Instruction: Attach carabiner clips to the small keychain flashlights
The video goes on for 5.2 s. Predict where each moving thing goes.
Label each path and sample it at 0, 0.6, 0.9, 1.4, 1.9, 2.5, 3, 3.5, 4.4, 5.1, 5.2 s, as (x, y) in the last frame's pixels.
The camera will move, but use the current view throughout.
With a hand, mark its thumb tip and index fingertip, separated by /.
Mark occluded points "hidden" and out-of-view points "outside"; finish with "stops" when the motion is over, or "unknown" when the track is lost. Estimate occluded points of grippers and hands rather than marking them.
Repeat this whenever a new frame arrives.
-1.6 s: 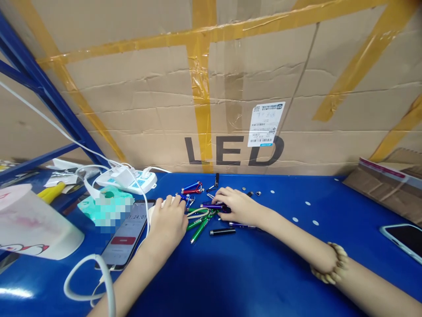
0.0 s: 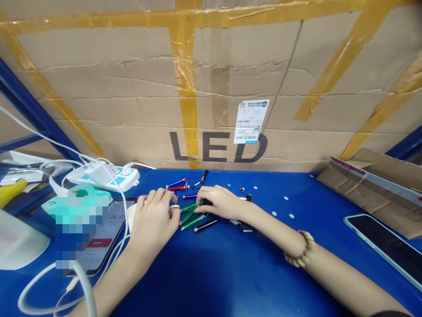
green keychain flashlight: hidden hidden hidden hidden hidden hidden (196, 212) (193, 200) (211, 201) stops
black flashlight without clip: (206, 225) (209, 223) (210, 221) (213, 219) (216, 232) (202, 223) (208, 231) (208, 231) (208, 231) (216, 234) (209, 233)
purple carabiner clip: (270, 221) (270, 221) (272, 223) hidden hidden (271, 203) stops
green flashlights with clips: (189, 220) (189, 220) (189, 220) (189, 220) (189, 220) (189, 220) (189, 220) (189, 220) (196, 223) (202, 219) (202, 218)
left hand: (169, 204)/(173, 204) (199, 234)/(218, 223) (212, 247)/(234, 234) (208, 228)/(207, 217) (216, 233)/(212, 236) (198, 228)/(201, 220) (197, 218)/(190, 219) (190, 202)/(190, 201) (204, 221)/(202, 215) (212, 234)/(211, 234) (210, 230)/(208, 231)
right hand: (194, 213)/(198, 208) (253, 206)/(249, 198) (264, 227)/(263, 217) (273, 212)/(272, 214) (268, 208)/(259, 205) (266, 222)/(256, 215) (265, 225)/(256, 220) (267, 225)/(258, 221) (267, 224)/(257, 219) (260, 231)/(248, 212) (260, 232)/(248, 213)

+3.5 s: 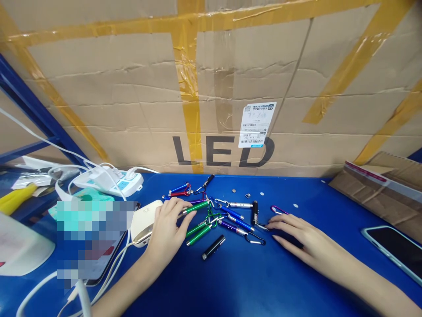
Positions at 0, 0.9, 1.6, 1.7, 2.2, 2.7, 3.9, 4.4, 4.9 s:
green keychain flashlight: (196, 207) (215, 208) (215, 208) (215, 208) (215, 208) (215, 208) (207, 197) (189, 221) (143, 193)
black flashlight without clip: (214, 247) (214, 247) (221, 245) (214, 242) (208, 237) stops
green flashlights with clips: (198, 233) (199, 233) (205, 228) (206, 227) (195, 232) stops
left hand: (193, 210)/(193, 208) (208, 231)/(205, 224) (216, 245)/(215, 245) (213, 240)/(212, 241) (181, 205)/(185, 203) (188, 215)/(182, 220) (193, 215)/(187, 203) (183, 213)/(193, 208) (137, 189)/(146, 190)
right hand: (276, 237)/(265, 230) (276, 235)/(265, 229) (268, 243)/(254, 221) stops

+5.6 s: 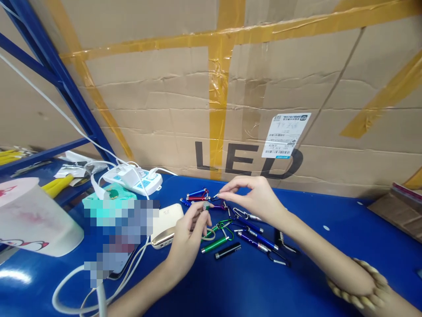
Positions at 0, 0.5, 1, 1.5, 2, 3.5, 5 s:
green keychain flashlight: (206, 209) (207, 219) (215, 236) (216, 233) (225, 244) (208, 225) (234, 264)
left hand: (207, 209)/(211, 208) (207, 217)/(212, 229) (212, 235)/(223, 246) (218, 231)/(223, 245) (228, 244)/(234, 245) (213, 223)/(218, 223) (234, 272)/(233, 274)
right hand: (217, 197)/(219, 196) (213, 219)/(212, 219) (216, 235)/(214, 237) (217, 229)/(217, 229) (204, 217)/(202, 216) (217, 223)/(216, 223) (204, 219)/(198, 217)

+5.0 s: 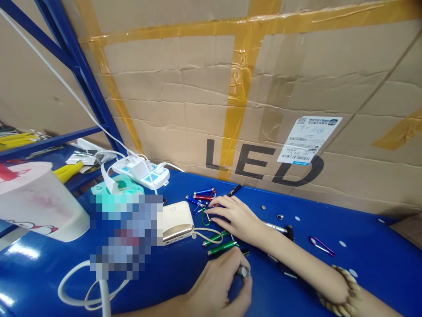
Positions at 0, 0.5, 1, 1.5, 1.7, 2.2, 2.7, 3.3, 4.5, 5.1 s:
green keychain flashlight: (243, 272) (249, 299) (243, 299) (235, 272) (234, 270) (232, 264) (236, 280) (227, 257) (276, 303) (279, 296)
green carabiner clip: (206, 217) (206, 217) (206, 217) (206, 217) (206, 217) (206, 217) (206, 217) (222, 211) (322, 307) (319, 314)
left hand: (244, 281)/(243, 283) (248, 304)/(247, 308) (245, 310)/(244, 311) (246, 296)/(243, 281) (246, 290)/(245, 276) (243, 281)/(244, 269) (244, 288)/(237, 289) (239, 271)/(232, 270) outside/(290, 314) (309, 302)/(288, 314)
right hand: (212, 220)/(206, 217) (200, 248)/(193, 240) (199, 253)/(196, 250) (250, 262)/(247, 260) (247, 270)/(237, 272) (243, 266)/(239, 270) (227, 219)/(219, 220) (226, 210)/(226, 208) (334, 306)/(294, 281) (329, 315)/(300, 291)

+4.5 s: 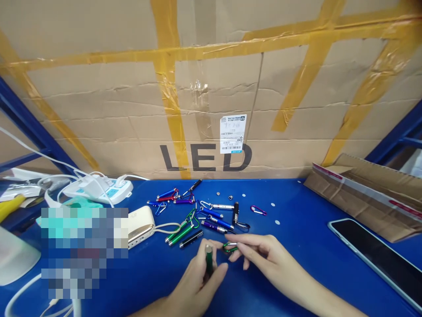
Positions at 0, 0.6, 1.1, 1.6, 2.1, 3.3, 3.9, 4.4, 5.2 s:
green keychain flashlight: (209, 259) (209, 253) (211, 257) (208, 253) (212, 257) (211, 254) (214, 262) (215, 265) (214, 266)
green carabiner clip: (230, 247) (233, 253) (234, 260) (232, 249) (232, 257) (234, 259) (236, 266) (235, 261) (230, 253)
small silver end cap: (222, 247) (221, 251) (223, 258) (221, 248) (223, 254) (223, 255) (227, 259) (227, 261) (230, 263)
left hand: (224, 261)/(219, 263) (225, 248)/(217, 263) (225, 252)/(218, 270) (224, 246)/(218, 261) (224, 250)/(223, 267) (224, 251)/(220, 266) (227, 259)/(223, 272) (227, 261)/(220, 275) (233, 268)/(217, 275)
right hand: (234, 243)/(221, 239) (238, 252)/(227, 245) (238, 268)/(220, 248) (241, 259)/(223, 239) (240, 265)/(226, 247) (239, 276)/(224, 251) (233, 281)/(229, 289) (234, 264)/(239, 291) (235, 259)/(227, 271)

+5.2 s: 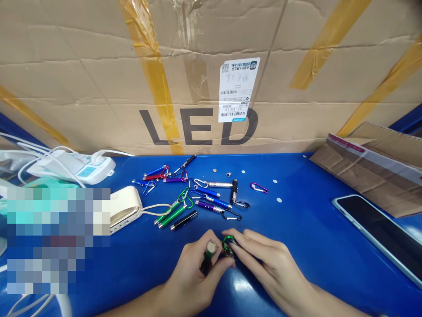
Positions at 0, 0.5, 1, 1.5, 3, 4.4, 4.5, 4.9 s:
green keychain flashlight: (209, 254) (211, 255) (210, 255) (201, 245) (217, 261) (230, 261) (229, 258) (225, 248)
green carabiner clip: (229, 244) (226, 243) (246, 205) (251, 193) stops
small silver end cap: (228, 251) (225, 250) (227, 255) (220, 244) (232, 270) (240, 261) (240, 256) (236, 246)
left hand: (231, 255)/(212, 265) (228, 258)/(218, 266) (228, 260)/(216, 264) (220, 243)/(206, 250) (248, 299)/(221, 275) (229, 263)/(239, 261) (228, 262)/(241, 256) (224, 253)/(238, 247)
right hand: (233, 247)/(224, 259) (229, 243)/(226, 266) (243, 209)/(234, 200) (253, 210)/(244, 199) (232, 275)/(233, 271) (237, 255)/(257, 299) (237, 251)/(254, 292) (239, 254)/(237, 244)

